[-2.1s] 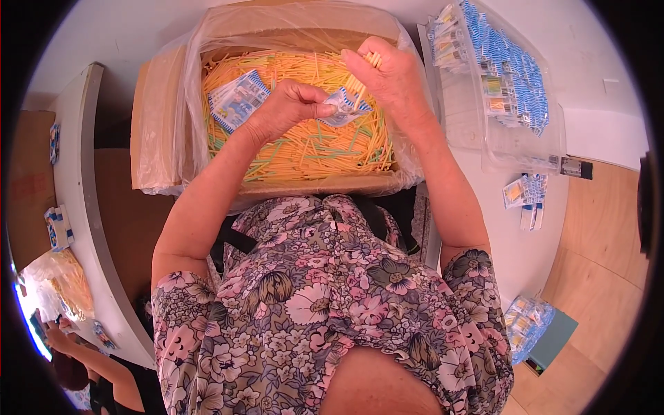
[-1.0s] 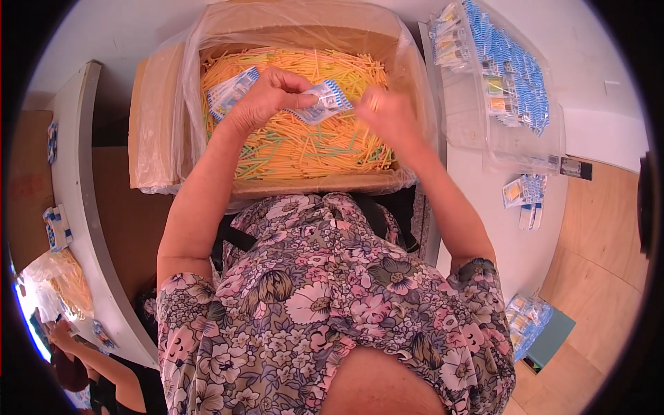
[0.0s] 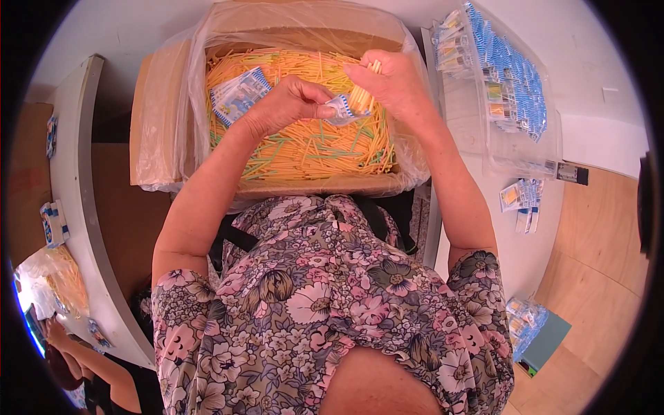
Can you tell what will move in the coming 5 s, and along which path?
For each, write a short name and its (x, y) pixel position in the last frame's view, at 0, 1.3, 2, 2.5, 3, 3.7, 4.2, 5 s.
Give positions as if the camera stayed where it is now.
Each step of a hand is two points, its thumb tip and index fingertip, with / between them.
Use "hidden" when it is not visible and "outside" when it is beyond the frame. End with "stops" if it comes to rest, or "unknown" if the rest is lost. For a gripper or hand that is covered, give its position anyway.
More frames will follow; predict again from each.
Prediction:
blue and white plastic packet: (344, 110) (507, 192) (511, 200) stops
blue and white plastic packet: hidden hidden (245, 76) (274, 56) (260, 61) (312, 110) (320, 121) (314, 117)
bundle of yellow sticks: hidden hidden hidden hidden (317, 108) (314, 74) (320, 82) (355, 84)
left hand: (332, 114)/(336, 111) (232, 96)/(230, 76) (238, 74)/(232, 65) (269, 59)/(261, 51) (259, 52)/(263, 45) (309, 108)/(319, 100) (316, 115)/(322, 106) (313, 107)/(316, 107)
right hand: (350, 71)/(365, 82) (513, 197)/(523, 193) (330, 153)/(331, 148) (299, 167)/(303, 159) (308, 103)/(305, 112) (304, 72)/(290, 74) (310, 89)/(321, 87) (353, 67)/(353, 77)

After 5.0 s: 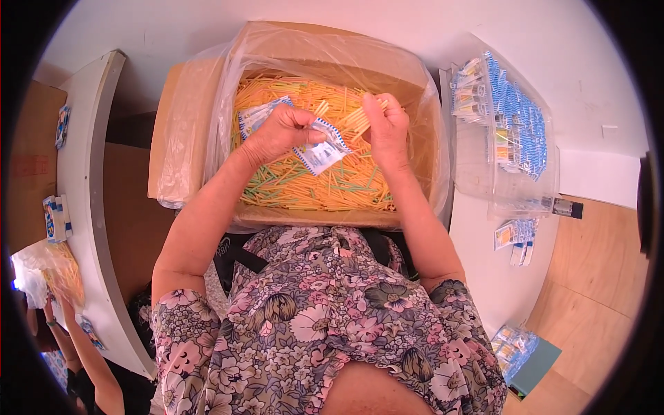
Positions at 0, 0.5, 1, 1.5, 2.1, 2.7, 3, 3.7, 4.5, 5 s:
blue and white plastic packet: (323, 147) (320, 163) (325, 167) (325, 147) (328, 151) (329, 145) (327, 143) (353, 150) (369, 164) (372, 163)
bundle of yellow sticks: (364, 118) (361, 135) (355, 133) (360, 174) (362, 128) (349, 116) (343, 122) (346, 155) (362, 168) (363, 173)
left hand: (323, 138)/(326, 137) (323, 156)/(327, 154) (329, 159)/(332, 156) (326, 138)/(328, 140) (326, 145)/(330, 142) (326, 142)/(329, 141) (324, 136)/(327, 138) (339, 147)/(343, 145) (350, 160)/(355, 156) (360, 164)/(365, 158)
right hand: (364, 102)/(363, 111) (346, 139)/(353, 143) (336, 131)/(346, 132) (357, 170)/(366, 174) (354, 110)/(358, 120) (336, 110)/(356, 118) (333, 128)/(344, 119) (386, 133)/(383, 127) (390, 151)/(396, 147) (380, 154)/(386, 141)

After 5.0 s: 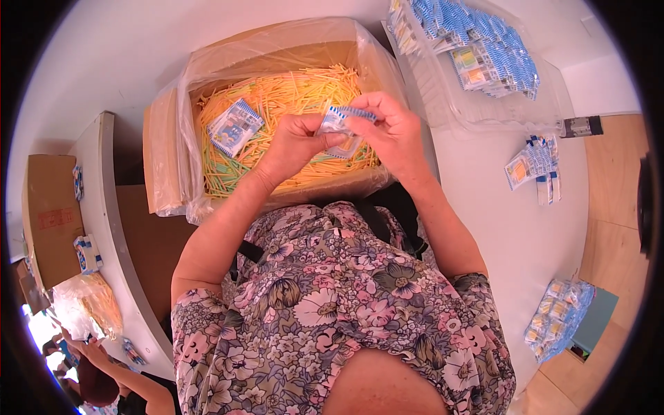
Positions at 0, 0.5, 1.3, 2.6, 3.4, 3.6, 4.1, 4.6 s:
blue and white plastic packet: (345, 130) (352, 146) (334, 136) (518, 173) (523, 175) stops
blue and white plastic packet: hidden hidden hidden hidden (216, 116) (253, 162) (260, 161) (283, 165)
stack of empty blue and white packets: (236, 128) (236, 128) (236, 128) (236, 128) (236, 128) (230, 129) (235, 132) (340, 123)
left hand: (340, 136)/(345, 129) (340, 155)/(347, 143) (321, 143)/(329, 131) (228, 131)/(220, 116) (210, 110)/(215, 110) (243, 157)/(243, 157) (251, 157)/(251, 157) (277, 161)/(272, 161)
right hand: (353, 118)/(356, 104) (345, 126)/(341, 117) (353, 138)/(355, 127) (527, 172)/(533, 163) (278, 116)/(278, 103) (257, 125)/(245, 107) (265, 130)/(251, 116) (349, 111)/(341, 95)

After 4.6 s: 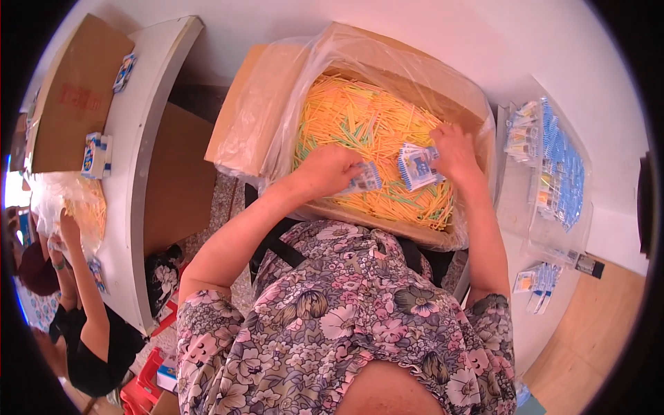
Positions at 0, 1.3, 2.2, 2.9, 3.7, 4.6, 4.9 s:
blue and white plastic packet: (359, 178) (286, 107) (301, 120) (304, 123) (327, 116) (315, 126) (314, 134)
bundle of yellow and green sticks: hidden hidden (349, 130) hidden hidden (341, 83) (348, 88)
left hand: (355, 171)/(349, 169) (276, 110)/(289, 104) (289, 122)/(298, 114) (294, 129)/(301, 129) (316, 123)/(316, 127) (298, 135)/(307, 135) (300, 138)/(310, 132)
right hand: (432, 159)/(432, 141) (349, 153)/(355, 132) (365, 144)/(369, 143) (341, 103)/(345, 107) (341, 113)/(341, 113) (336, 93)/(332, 90) (341, 80)/(341, 82)

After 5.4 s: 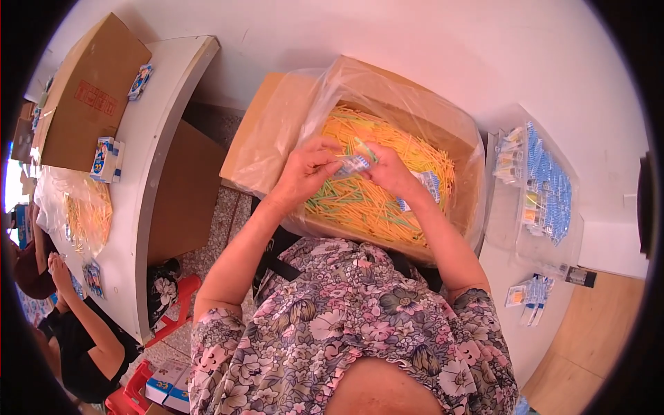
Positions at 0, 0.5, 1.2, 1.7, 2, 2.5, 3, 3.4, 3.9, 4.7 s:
blue and white plastic packet: (353, 165) (373, 180) (361, 166) (368, 176) (362, 166) (373, 193) (369, 190) (372, 193) (369, 171) (401, 186)
bundle of yellow and green sticks: (366, 151) (394, 171) (395, 128) (387, 138) (399, 133) (372, 161) (384, 162) (366, 156) (409, 156) (393, 191)
left hand: (335, 160)/(338, 155) (360, 175)/(363, 176) (351, 161)/(356, 162) (355, 168)/(360, 169) (354, 160)/(360, 163) (361, 188)/(361, 191) (363, 186)/(368, 188) (364, 189)/(360, 192) (358, 173)/(360, 172) (381, 179)/(382, 182)
right hand: (358, 154)/(361, 160) (381, 175)/(385, 177) (380, 124)/(381, 133) (373, 132)/(367, 139) (386, 118)/(386, 128) (377, 136)/(361, 153) (385, 140)/(368, 153) (362, 153)/(359, 144) (403, 139)/(405, 148) (405, 174)/(412, 169)

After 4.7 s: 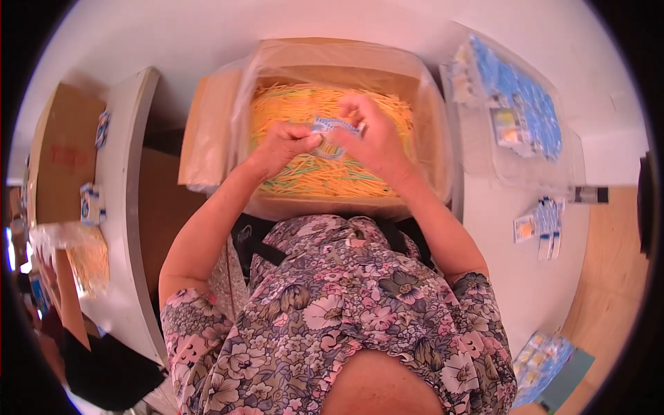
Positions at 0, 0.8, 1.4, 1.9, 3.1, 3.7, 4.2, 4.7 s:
blue and white plastic packet: (333, 137) (513, 210) (504, 207) stops
blue and white plastic packet: hidden hidden (360, 133) (305, 177) (308, 153) (275, 159) (311, 154) (310, 153)
bundle of yellow sticks: hidden hidden hidden hidden (292, 119) (249, 135) (289, 123) (288, 123)
few thin yellow sticks: hidden hidden hidden hidden hidden (312, 125) (308, 110) (306, 118)
left hand: (318, 140)/(323, 143) (343, 147)/(340, 121) (352, 131)/(353, 127) (293, 177)/(287, 176) (300, 143)/(300, 142) (262, 153)/(269, 152) (300, 144)/(306, 146) (301, 146)/(305, 144)
right hand: (329, 123)/(339, 116) (522, 205)/(536, 201) (410, 161)/(409, 146) (293, 117)/(293, 114) (287, 111)/(293, 118) (309, 132)/(325, 133) (302, 126)/(305, 132) (300, 134)/(305, 134)

